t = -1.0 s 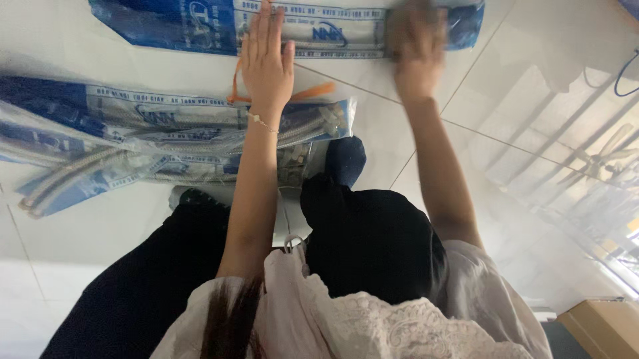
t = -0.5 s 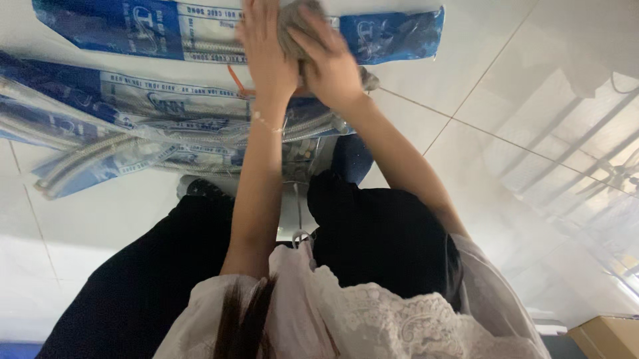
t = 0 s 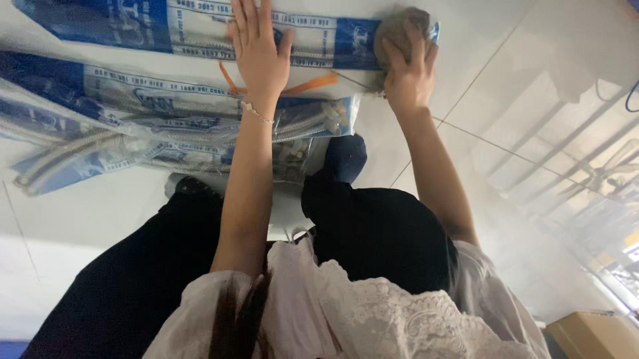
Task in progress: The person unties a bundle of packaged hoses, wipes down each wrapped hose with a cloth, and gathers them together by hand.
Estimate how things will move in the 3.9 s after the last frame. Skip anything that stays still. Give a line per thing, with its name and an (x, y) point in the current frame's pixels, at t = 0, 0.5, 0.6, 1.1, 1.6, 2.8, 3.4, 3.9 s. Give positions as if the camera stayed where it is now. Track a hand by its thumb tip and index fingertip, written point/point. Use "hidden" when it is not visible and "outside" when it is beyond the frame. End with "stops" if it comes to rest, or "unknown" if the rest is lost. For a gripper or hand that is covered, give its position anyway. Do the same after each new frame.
gray-brown cloth: (401, 40) (348, 41) (354, 41) (381, 12) hidden outside outside (361, 11)
hose in dark blue wrapper: (230, 28) (210, 40) (216, 42) (194, 23) (159, 6) stops
left hand: (290, 29)/outside (302, 41)/(292, 8) (295, 45)/(285, 11) (292, 53)/(272, 13) (283, 29)/outside outside (283, 5)/outside outside
right hand: (400, 66)/(388, 47) (342, 71)/(341, 44) (330, 64)/(327, 41) outside unknown

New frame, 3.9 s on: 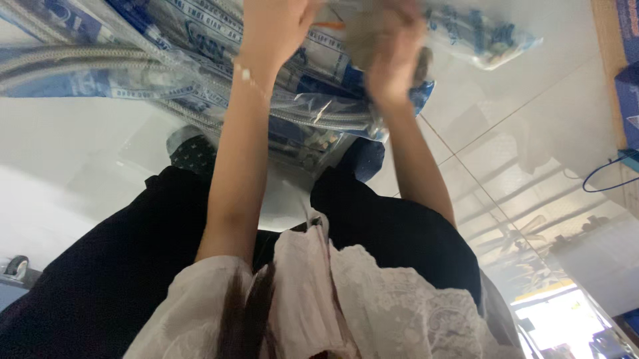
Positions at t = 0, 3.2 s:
gray-brown cloth: (379, 40) (359, 92)
bunch of packaged hoses: (185, 82) (235, 45)
right hand: (385, 38)/(396, 13) (273, 22)/(289, 26)

